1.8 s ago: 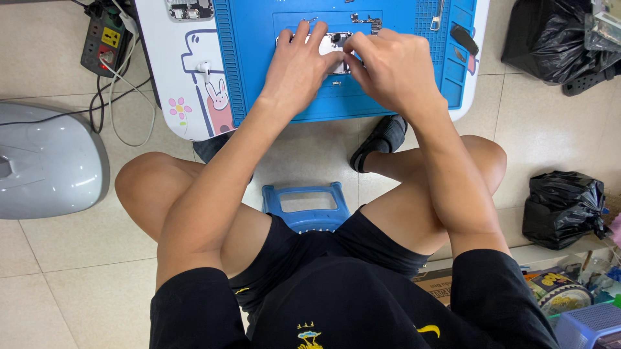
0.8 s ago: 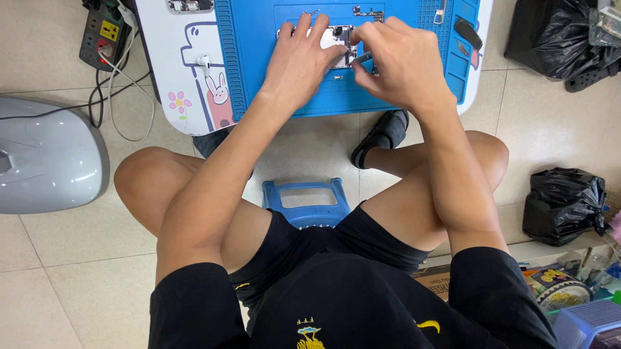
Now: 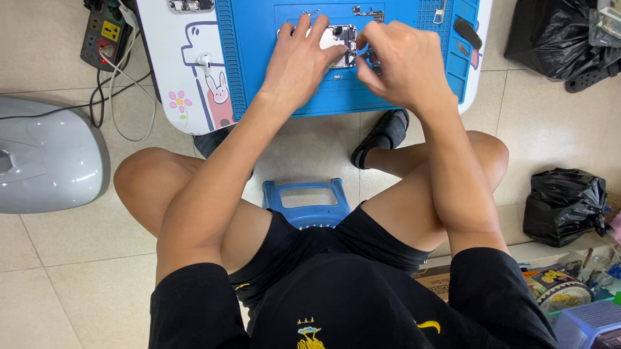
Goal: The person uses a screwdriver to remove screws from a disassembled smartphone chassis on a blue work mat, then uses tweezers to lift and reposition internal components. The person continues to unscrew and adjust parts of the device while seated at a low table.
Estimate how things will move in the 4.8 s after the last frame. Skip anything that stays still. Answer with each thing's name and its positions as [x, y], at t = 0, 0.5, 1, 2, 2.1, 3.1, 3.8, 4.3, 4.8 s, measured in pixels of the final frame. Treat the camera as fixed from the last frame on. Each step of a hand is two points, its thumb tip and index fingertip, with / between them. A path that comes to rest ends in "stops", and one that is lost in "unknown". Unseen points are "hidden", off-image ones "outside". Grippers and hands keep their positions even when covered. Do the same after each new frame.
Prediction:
blue precision screwdriver: [369, 56] [367, 57] [364, 57] [367, 55] [366, 56] [386, 75] [317, 110] [314, 105] [313, 104]
left hand: [325, 56]/[343, 46] [325, 57]/[342, 49] [325, 57]/[342, 47] [323, 57]/[341, 47] [325, 57]/[342, 47] [304, 65]/[297, 59] [285, 72]/[281, 73] [292, 71]/[283, 65] [296, 67]/[281, 63]
right hand: [364, 55]/[367, 44] [361, 57]/[364, 44] [370, 63]/[361, 49] [369, 63]/[364, 48] [367, 62]/[365, 48] [381, 65]/[391, 68] [314, 110]/[313, 101] [311, 107]/[312, 98] [311, 106]/[312, 95]

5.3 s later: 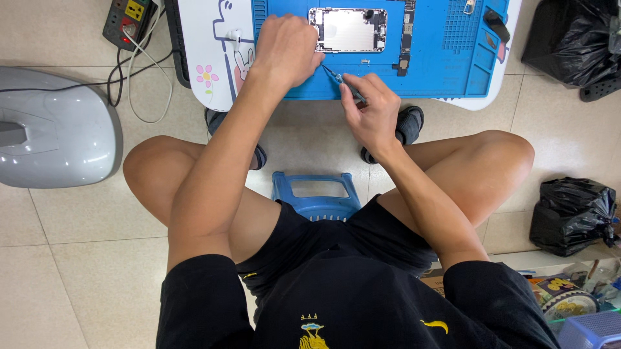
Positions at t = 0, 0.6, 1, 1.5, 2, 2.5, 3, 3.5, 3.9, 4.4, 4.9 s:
left hand: [324, 52]/[306, 43] [323, 50]/[309, 43] [322, 53]/[310, 46] [318, 55]/[310, 49] [323, 58]/[307, 49] [321, 57]/[308, 50] [320, 57]/[308, 53] [318, 54]/[309, 53] [321, 58]/[310, 55] [315, 66]/[309, 55] [316, 60]/[310, 56]

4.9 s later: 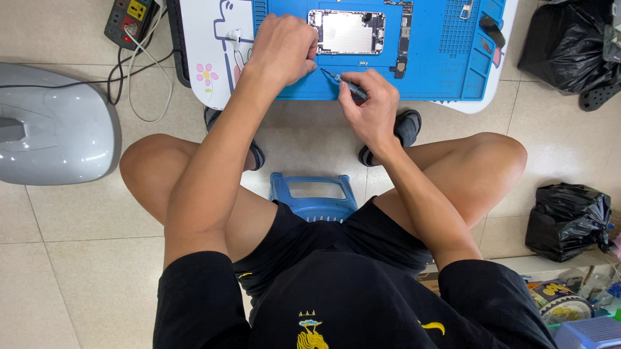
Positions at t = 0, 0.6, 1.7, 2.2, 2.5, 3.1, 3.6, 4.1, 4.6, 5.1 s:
blue precision screwdriver: [344, 83] [344, 82] [344, 81] [345, 81] [345, 79] [343, 83] [344, 82] [344, 82] [351, 82] [357, 80]
right hand: [343, 82]/[341, 77] [342, 79]/[340, 75] [342, 80]/[340, 75] [344, 79]/[341, 75] [343, 79]/[341, 73] [343, 82]/[340, 78] [342, 80]/[341, 77] [342, 80]/[340, 76] [349, 79]/[346, 75] [353, 76]/[352, 68]

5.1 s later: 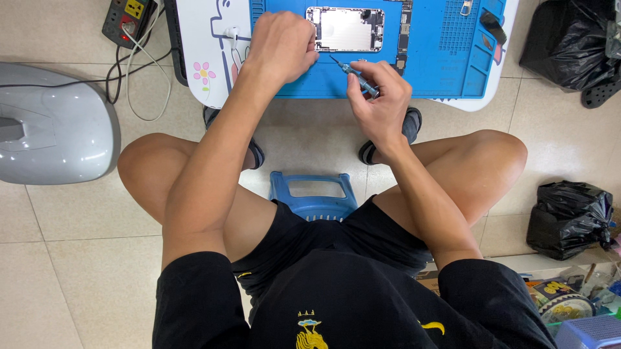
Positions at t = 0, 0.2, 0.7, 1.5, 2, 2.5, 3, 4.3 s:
blue precision screwdriver: [356, 78] [381, 60] outside [415, 22] [410, 8] [407, 8] [407, 12] [403, 15]
left hand: [317, 50]/[305, 50] [328, 39]/[317, 39] [349, 48]/[344, 40] [361, 58]/[365, 33] [358, 58]/[361, 37] stops
right hand: [351, 73]/[351, 66] [371, 55]/[375, 58] outside/[441, 6] [404, 12]/[411, 20] [393, 5]/[403, 9] [392, 6]/[401, 10] [390, 10]/[400, 13] [390, 3]/outside

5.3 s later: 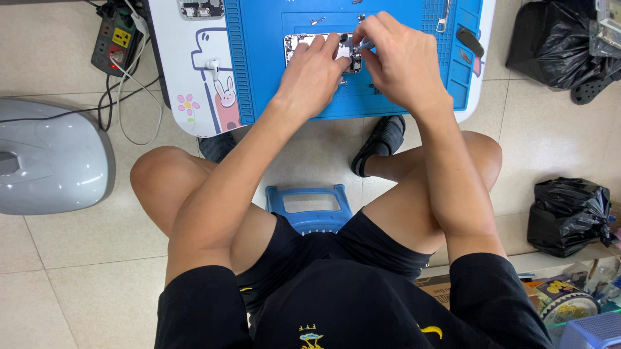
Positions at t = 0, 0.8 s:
blue precision screwdriver: [364, 46] [376, 41]
right hand: [369, 49]/[361, 39] [362, 36]/[377, 32]

